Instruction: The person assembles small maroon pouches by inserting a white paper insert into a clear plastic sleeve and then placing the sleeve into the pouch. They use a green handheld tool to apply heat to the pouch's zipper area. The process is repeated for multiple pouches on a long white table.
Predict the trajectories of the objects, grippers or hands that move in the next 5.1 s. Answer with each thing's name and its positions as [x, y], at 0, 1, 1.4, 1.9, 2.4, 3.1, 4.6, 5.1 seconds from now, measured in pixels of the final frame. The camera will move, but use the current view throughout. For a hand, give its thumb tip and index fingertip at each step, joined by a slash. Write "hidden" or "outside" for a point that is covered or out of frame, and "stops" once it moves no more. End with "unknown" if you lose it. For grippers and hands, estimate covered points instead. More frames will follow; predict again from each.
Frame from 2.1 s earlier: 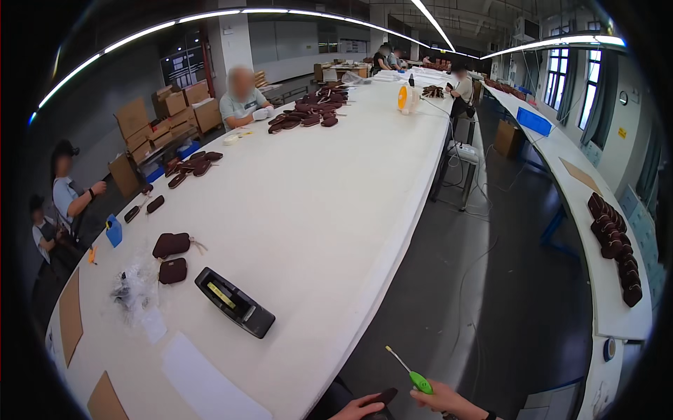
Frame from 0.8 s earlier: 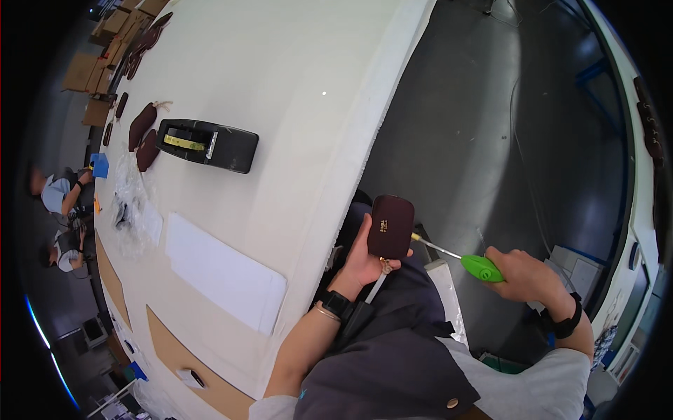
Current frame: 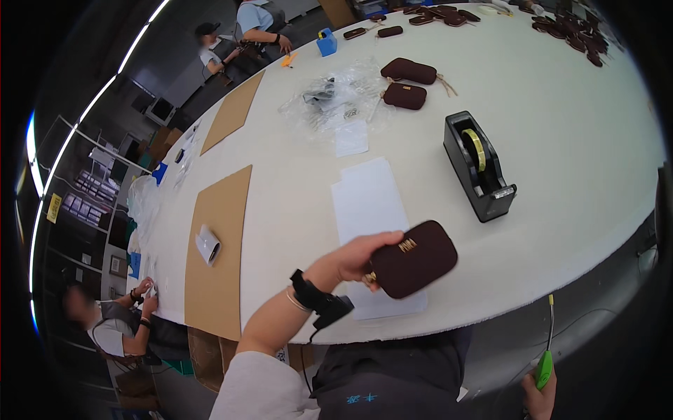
green air blow gun: [544, 367] [554, 194] [546, 191] [586, 342] [489, 416] [506, 395] [499, 411] [499, 403]
maroon zip pouch: [413, 258] [372, 225] stops
maroon zip pouch: [405, 96] [410, 103] [377, 64] [518, 345] [489, 335] [485, 336] stops
left hand: [397, 234]/[412, 261] [397, 120]/[412, 88] [363, 62]/[388, 63] [523, 323]/[526, 344] [491, 314]/[495, 335] [487, 318]/[490, 337] [479, 309]/[490, 334] [478, 312]/[487, 335]
right hand: [526, 376]/[535, 359] [557, 218]/[565, 202] [549, 215]/[559, 202] [571, 347]/[580, 343] outside [497, 412]/[507, 406] outside/[499, 417] [491, 416]/[499, 411]

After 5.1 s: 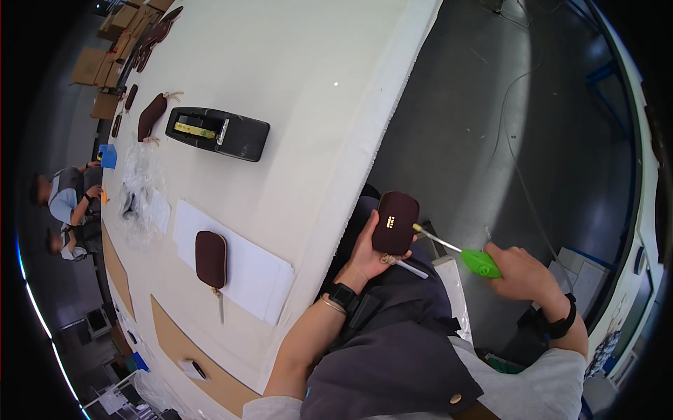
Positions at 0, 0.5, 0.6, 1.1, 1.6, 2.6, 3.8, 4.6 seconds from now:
green air blow gun: [478, 262] [501, 238] [496, 214] [330, 35] [321, 41] [257, 82] stops
maroon zip pouch: [211, 258] [211, 258] [211, 258] [211, 258] [211, 258] [228, 274] [216, 276] [216, 276]
maroon zip pouch: [395, 223] [427, 229] [406, 234] [161, 250] [163, 214] [158, 221] stops
white tissue paper sheet: [238, 266] [238, 266] [238, 266] [238, 266] [238, 266] [235, 241] [249, 261] [252, 251]
left hand: [371, 209]/[406, 213] [409, 211]/[440, 225] [380, 229]/[418, 231] [159, 250]/[168, 238] [156, 216]/[167, 212] [263, 286]/[226, 258] [232, 304]/[217, 295] [253, 287]/[232, 269]
right hand: [490, 274]/[493, 261] [495, 260]/[491, 238] [484, 230]/[477, 207] [325, 55]/[326, 29] [323, 48]/[313, 28] [209, 207]/[202, 205] [278, 256]/[263, 265] [229, 203]/[221, 207]

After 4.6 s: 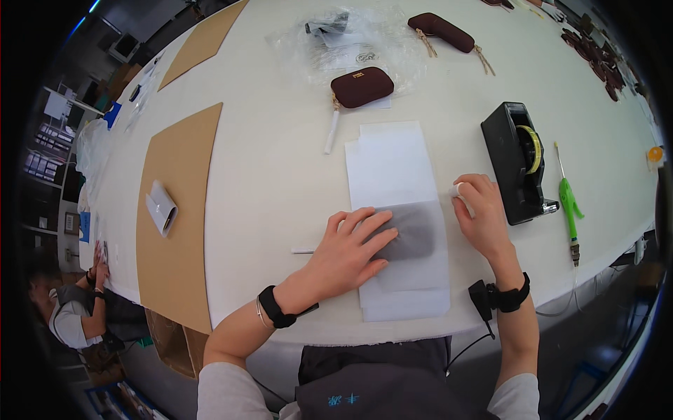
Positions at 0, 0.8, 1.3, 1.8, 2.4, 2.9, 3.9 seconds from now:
white tissue paper sheet: [408, 236] [397, 236] [395, 237] [394, 238] [395, 239] [396, 239] [402, 247]
left hand: [379, 263]/[394, 234] [328, 260]/[335, 239] [339, 280]/[350, 270] [341, 273]/[346, 274] [375, 266]/[377, 264] [380, 268]/[375, 269] [385, 262]/[386, 259]
right hand: [460, 200]/[458, 195] [404, 285]/[391, 269] [402, 287]/[389, 270] [408, 289]/[397, 277] [412, 293]/[407, 284] [418, 290]/[417, 283] [424, 312]/[425, 297]

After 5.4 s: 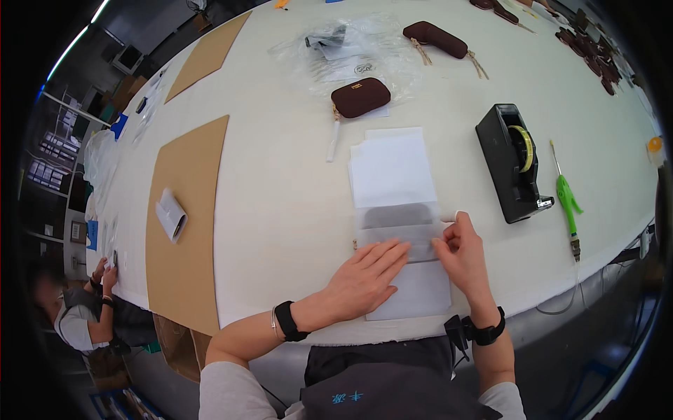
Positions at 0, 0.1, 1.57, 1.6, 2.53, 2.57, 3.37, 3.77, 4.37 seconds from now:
maroon zip pouch: [397, 231] [399, 230] [397, 232] [399, 232] [394, 227] [394, 228] [413, 229] [408, 222] [404, 218]
left hand: [390, 289]/[404, 260] [389, 288]/[403, 259] [387, 285]/[402, 260] [387, 285]/[402, 259] [387, 287]/[403, 263] [387, 287]/[403, 263] [397, 255]/[412, 207] [391, 253]/[401, 200] [383, 251]/[393, 199]
right hand: [436, 241]/[449, 228] [441, 240]/[454, 228] [544, 213]/[560, 196] [543, 216]/[559, 198] [410, 231]/[424, 216] [409, 232]/[422, 217] [436, 203]/[446, 192] [442, 197]/[449, 190] [441, 196]/[447, 192]

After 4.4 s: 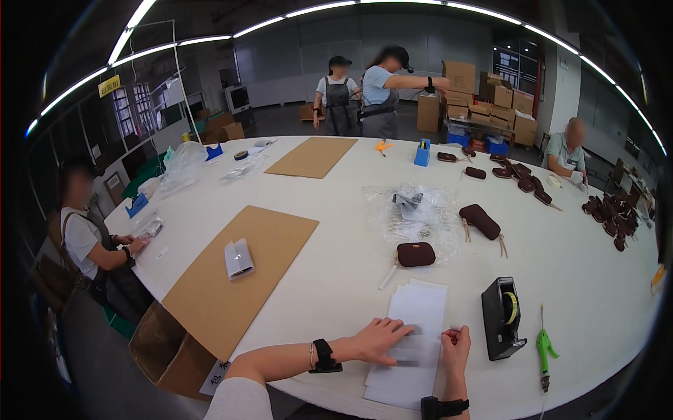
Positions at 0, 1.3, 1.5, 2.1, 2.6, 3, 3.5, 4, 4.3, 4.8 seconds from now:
maroon zip pouch: [413, 344] [281, 259] [274, 251] [296, 237] [283, 235] [335, 227] [323, 166] hidden hidden hidden
white tissue paper sheet: [413, 344] [279, 260] [270, 253] [287, 241] [276, 237] [332, 233] [321, 176] [319, 157] stops
maroon zip pouch: [472, 214] [472, 214] [472, 214] [472, 214] [472, 214] [472, 214] [472, 214] [472, 214] [478, 215] [487, 236]
maroon zip pouch: [488, 226] [488, 226] [488, 226] [488, 226] [488, 226] [488, 226] [488, 226] [488, 226] [488, 226] [501, 251]
left hand: [390, 361]/[411, 327] [284, 257]/[279, 258] [284, 252]/[268, 246] [304, 246]/[287, 228] [290, 248]/[273, 225] [338, 237]/[320, 221] [329, 180]/[311, 164] [424, 207]/[425, 192] [486, 223]/[478, 205] [487, 253]/[485, 243]
right hand: [444, 336]/[450, 334] [449, 340]/[453, 337] [442, 341]/[447, 338] [440, 351]/[445, 346] [437, 345]/[443, 340] [443, 352]/[448, 349] [449, 363]/[447, 357] [440, 366]/[440, 357] [433, 364]/[436, 356] [432, 362]/[434, 356]

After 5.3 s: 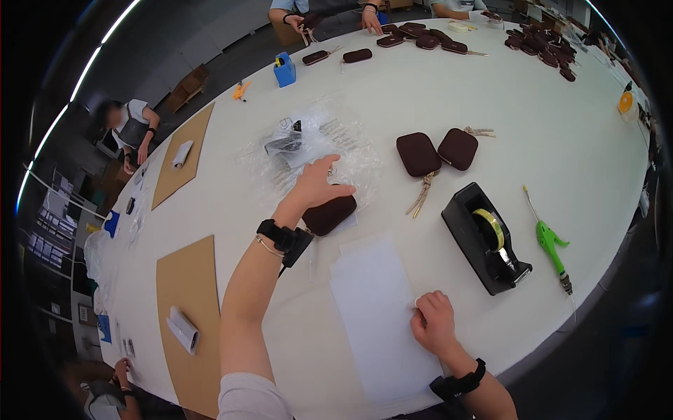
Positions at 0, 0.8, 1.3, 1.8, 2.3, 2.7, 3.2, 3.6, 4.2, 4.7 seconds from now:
green air blow gun: [549, 239] [537, 225] [595, 329] outside [518, 419] [532, 394] [546, 395] outside [566, 373] [537, 227]
maroon zip pouch: [329, 212] [450, 362] [505, 367] [493, 370] [483, 368] [503, 392] [500, 387] [480, 369] [486, 397] [389, 322]
left hand: [350, 193]/[339, 159] [421, 370]/[470, 350] [498, 358]/[518, 366] [497, 357]/[507, 372] [486, 358]/[495, 373] [501, 407]/[511, 381] [500, 368]/[512, 387] [481, 356]/[492, 369] [482, 390]/[490, 404] [391, 350]/[385, 308]
right hand: [419, 313]/[416, 310] [537, 251]/[543, 229] [580, 335]/[582, 333] outside outside [520, 398]/[518, 392] [530, 396]/[536, 391] outside [550, 371]/[562, 358] [536, 230]/[546, 209]

